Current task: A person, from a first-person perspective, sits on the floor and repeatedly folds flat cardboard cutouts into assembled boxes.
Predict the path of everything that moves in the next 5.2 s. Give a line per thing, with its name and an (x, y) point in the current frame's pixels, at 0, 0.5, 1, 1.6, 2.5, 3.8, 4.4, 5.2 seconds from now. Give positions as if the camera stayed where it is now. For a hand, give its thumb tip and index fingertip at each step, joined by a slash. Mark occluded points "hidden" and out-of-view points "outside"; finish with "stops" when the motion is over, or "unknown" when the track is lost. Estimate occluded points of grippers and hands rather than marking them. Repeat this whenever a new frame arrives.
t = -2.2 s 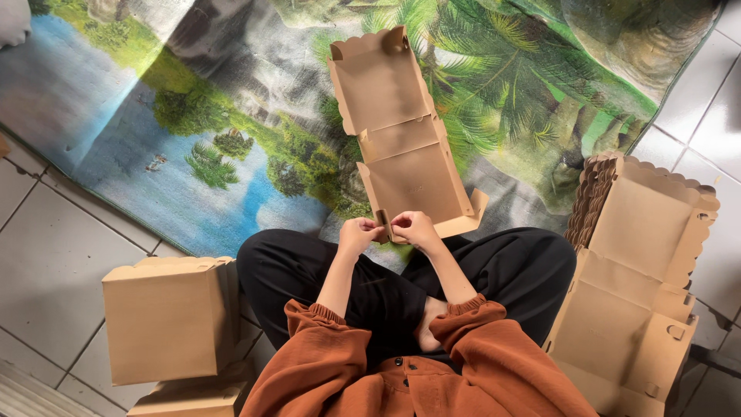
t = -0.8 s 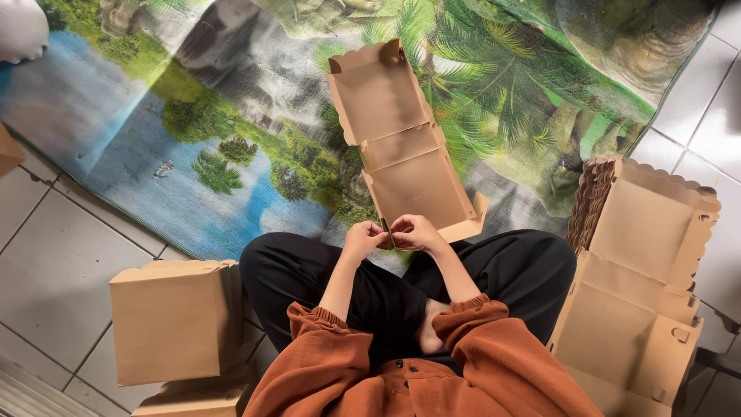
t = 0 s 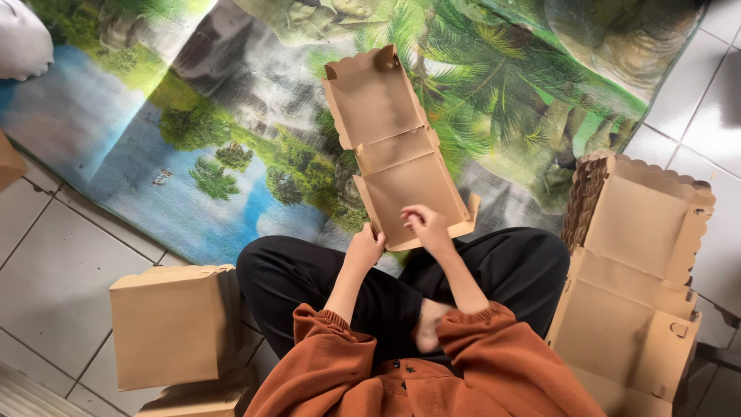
left hand: (386, 235)/(376, 240) (359, 243)/(360, 259) (455, 252)/(443, 248) (460, 249)/(451, 245) (421, 246)/(419, 245) (401, 233)/(399, 236) (406, 235)/(405, 234) (410, 235)/(410, 233)
right hand: (412, 217)/(402, 210) (456, 210)/(460, 203) (447, 229)/(453, 232) (445, 226)/(450, 227) (441, 221)/(450, 221) (407, 232)/(412, 234) (405, 235)/(410, 235) (413, 232)/(416, 232)

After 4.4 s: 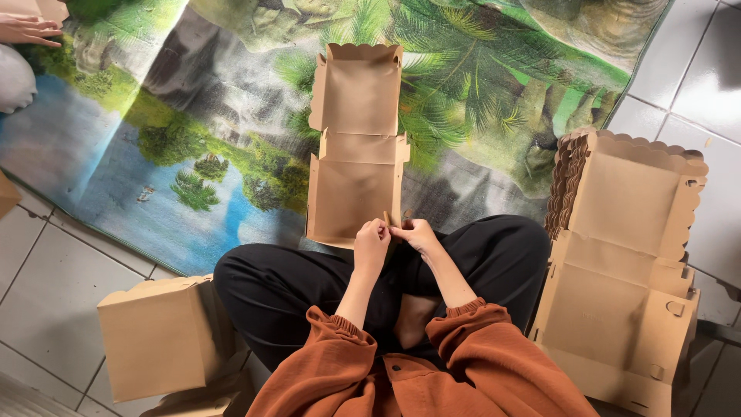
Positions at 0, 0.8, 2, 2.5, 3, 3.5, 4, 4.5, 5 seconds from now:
left hand: (384, 231)/(384, 230) (389, 230)/(389, 229) (405, 224)/(405, 219) (347, 213)/(342, 201) (330, 226)/(331, 218) (357, 227)/(328, 212) (327, 198)/(317, 195) (329, 185)/(319, 186) (330, 183)/(329, 185)
right hand: (386, 230)/(392, 230) (394, 227)/(398, 227) (405, 218)/(413, 218) (412, 222)/(417, 220) (410, 217)/(417, 213) (415, 215)/(424, 200) (359, 171)/(357, 166) (334, 155)/(339, 150) (334, 169)/(327, 155)

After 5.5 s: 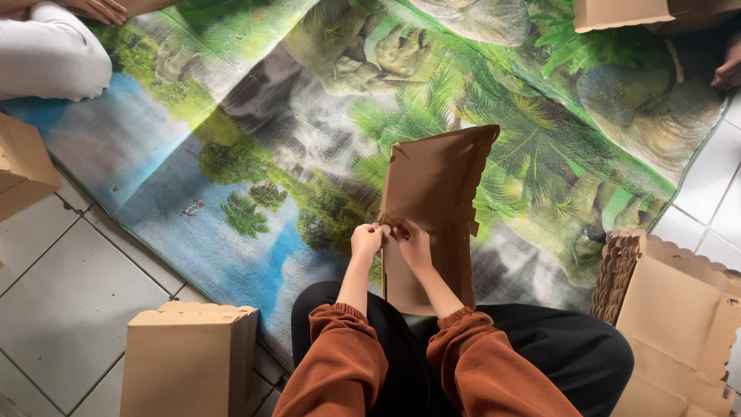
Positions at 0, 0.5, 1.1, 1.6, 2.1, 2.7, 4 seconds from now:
left hand: (380, 231)/(379, 232) (381, 230)/(376, 231) (385, 227)/(379, 229) (385, 227)/(379, 228) (390, 230)/(386, 228) (392, 229)/(379, 229) (400, 231)/(390, 241)
right hand: (396, 229)/(395, 220) (395, 235)/(394, 228) (393, 230)/(393, 227) (394, 219)/(396, 230) (394, 222)/(391, 221) (389, 226)/(387, 225) (485, 236)/(481, 236)

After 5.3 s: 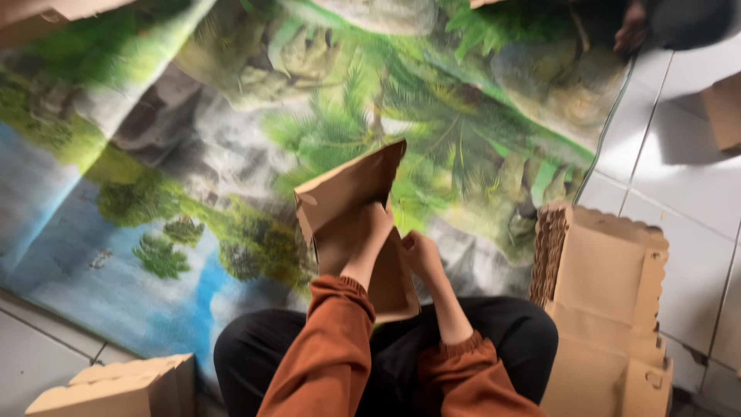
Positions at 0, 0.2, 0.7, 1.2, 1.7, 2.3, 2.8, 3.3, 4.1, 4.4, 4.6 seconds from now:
brown cardboard box with scalloped lid: (353, 229) (350, 233) (354, 236) (348, 240) (347, 235) (346, 243) (347, 242) (348, 245) (345, 253) stops
left hand: (387, 210)/(385, 216) (383, 206)/(378, 211) (375, 207)/(367, 216) (382, 227)/(378, 226) (384, 239)/(383, 238) (385, 243)/(387, 237) (385, 241)/(385, 238) (383, 242)/(384, 238) (378, 245)/(370, 237) (380, 231)/(370, 230) (380, 237)/(379, 233)
right hand: (397, 246)/(402, 247) (402, 250)/(405, 248) (406, 249)/(406, 244) (391, 234)/(394, 240) (389, 230)/(390, 239) (389, 235)/(391, 241) (392, 235)/(393, 240) (396, 234)/(393, 240) (388, 231)/(391, 234) (391, 230)/(391, 234) (380, 248)/(389, 232)

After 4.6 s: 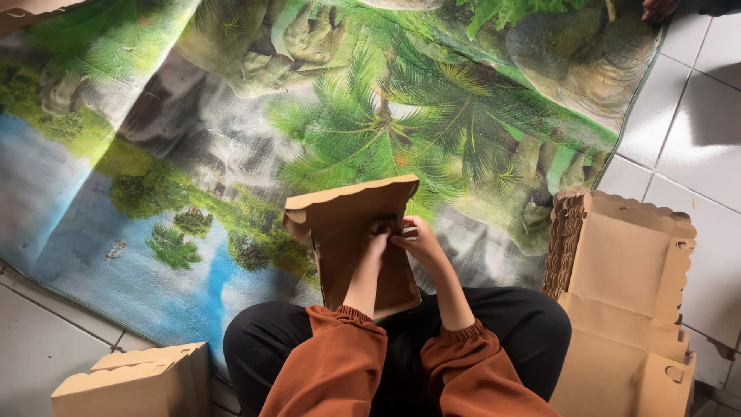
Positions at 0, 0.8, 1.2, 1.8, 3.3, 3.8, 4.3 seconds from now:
brown cardboard box with scalloped lid: (357, 241) (374, 233) (375, 227) (377, 237) (374, 245) (376, 249) (372, 261)
left hand: (390, 226)/(389, 222) (327, 260)/(312, 268) (341, 275)/(332, 283) (340, 269)/(335, 281) (372, 286)/(373, 290) (389, 312)/(380, 310) (370, 320)/(358, 317)
right hand: (390, 238)/(399, 222) (405, 214)/(416, 218) (404, 209)/(418, 209) (444, 209)/(414, 187) (381, 315)/(392, 293) (401, 298)/(403, 279) (387, 314)/(381, 308)

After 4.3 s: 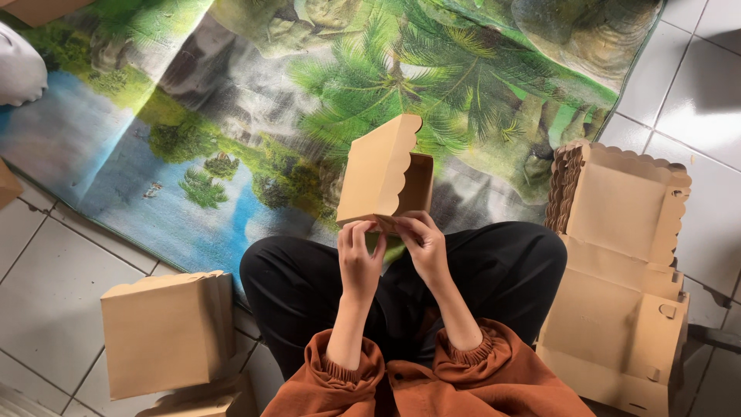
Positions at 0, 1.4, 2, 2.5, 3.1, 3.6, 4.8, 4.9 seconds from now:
brown cardboard box with scalloped lid: (386, 177) (391, 184) (390, 183) (388, 188) (388, 186) (387, 186) (388, 197) (390, 197)
left hand: (383, 232)/(373, 226) (385, 231)/(382, 234) (390, 232)/(385, 242) (395, 240)/(384, 246) (393, 232)/(394, 229) (392, 224)/(397, 223) (339, 208)/(348, 217) (331, 196)/(339, 210)
right hand: (398, 226)/(393, 220) (393, 234)/(397, 233) (396, 233)/(396, 230) (398, 231)/(398, 229) (397, 228)/(398, 229) (399, 235)/(397, 232) (438, 173)/(436, 174) (447, 176)/(446, 177)

